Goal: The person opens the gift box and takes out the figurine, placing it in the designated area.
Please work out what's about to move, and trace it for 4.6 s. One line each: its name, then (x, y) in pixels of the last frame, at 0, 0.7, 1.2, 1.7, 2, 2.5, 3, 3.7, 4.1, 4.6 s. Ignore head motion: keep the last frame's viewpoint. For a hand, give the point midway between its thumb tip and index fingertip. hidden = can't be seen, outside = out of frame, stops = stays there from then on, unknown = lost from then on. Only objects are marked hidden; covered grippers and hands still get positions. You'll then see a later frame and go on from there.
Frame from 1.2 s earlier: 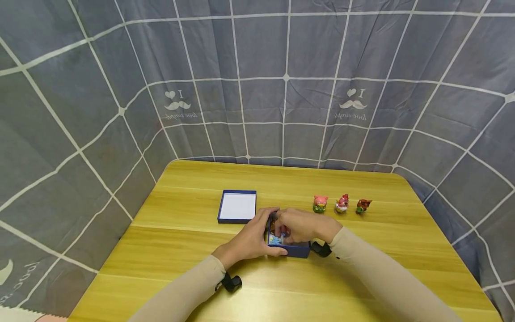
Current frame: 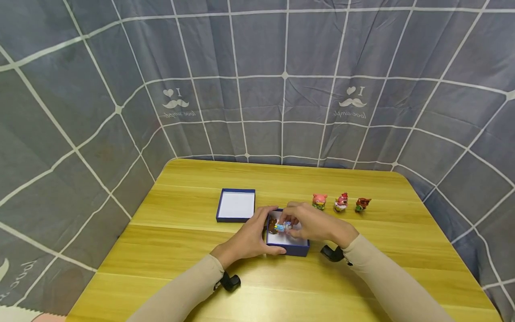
light blue figurine: (282, 228) (289, 224) (293, 225) (296, 224) (298, 223) (304, 223) (310, 222) (317, 221) (323, 220) (331, 220)
right hand: (280, 230) (283, 227) (289, 225) (291, 226) (292, 227) (297, 226) (302, 226) (310, 224) (317, 223) (324, 223)

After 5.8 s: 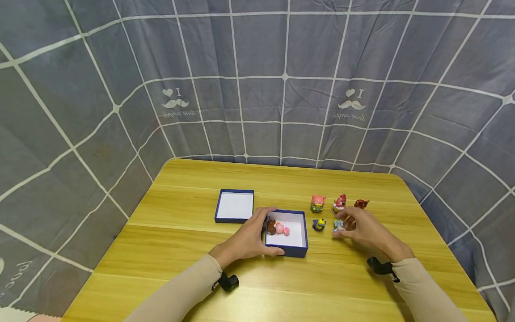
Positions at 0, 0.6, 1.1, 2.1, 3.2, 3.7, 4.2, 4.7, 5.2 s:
right hand: (331, 228) (332, 229) (332, 229) (331, 221) (284, 223) (270, 226) (269, 234) stops

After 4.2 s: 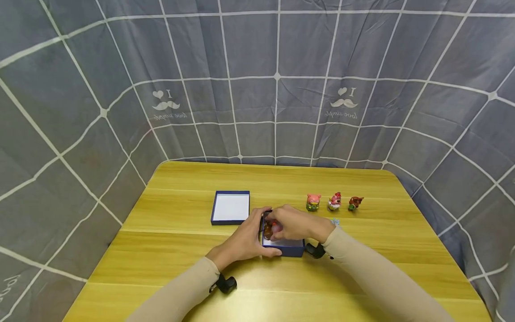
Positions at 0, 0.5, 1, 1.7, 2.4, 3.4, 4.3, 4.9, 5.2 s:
small brown figurine: (268, 230) (268, 231) (269, 231) (270, 231) (271, 229) (278, 221) (289, 218) (297, 216) (305, 216)
right hand: (266, 234) (266, 233) (266, 233) (266, 232) (266, 230) (273, 225) (282, 223) (289, 217) (297, 218)

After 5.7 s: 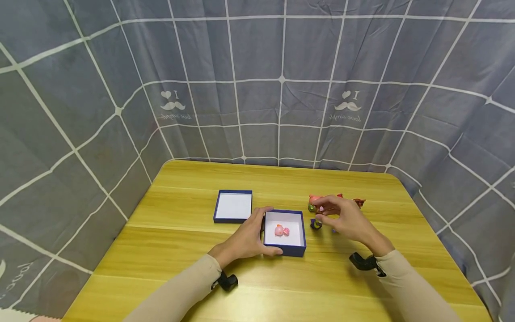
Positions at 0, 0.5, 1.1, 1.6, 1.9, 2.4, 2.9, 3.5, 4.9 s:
small brown figurine: (320, 211) (334, 211) (352, 213) (356, 220) stops
right hand: (313, 212) (332, 208) (351, 210) (355, 218) (355, 220) (355, 220) (355, 214) (333, 212) (273, 234)

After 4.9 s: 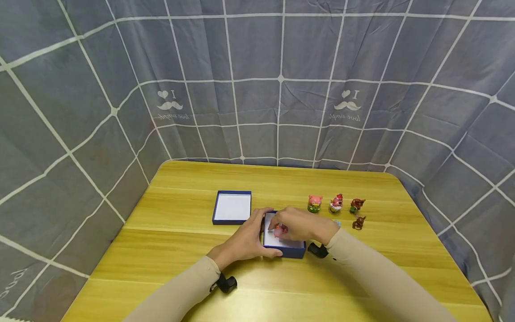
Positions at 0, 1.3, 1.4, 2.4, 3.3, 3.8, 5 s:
round peach-pink figurine: (278, 231) (279, 227) (280, 226) (290, 222) (306, 225) (310, 228) (316, 233)
right hand: (273, 235) (273, 231) (274, 231) (284, 229) (300, 227) (304, 227) (310, 232)

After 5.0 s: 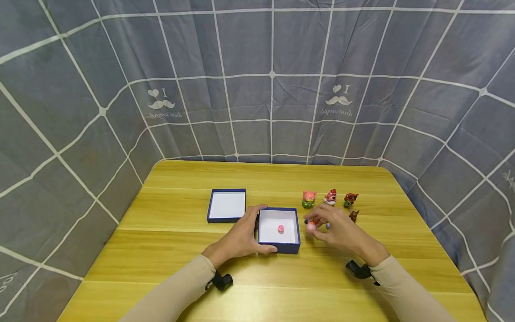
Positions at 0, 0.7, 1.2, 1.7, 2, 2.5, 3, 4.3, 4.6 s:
round peach-pink figurine: (311, 227) (312, 231) (312, 234) (312, 236) (312, 237) (313, 239) stops
right hand: (305, 227) (306, 230) (306, 233) (306, 235) (306, 237) (306, 239) stops

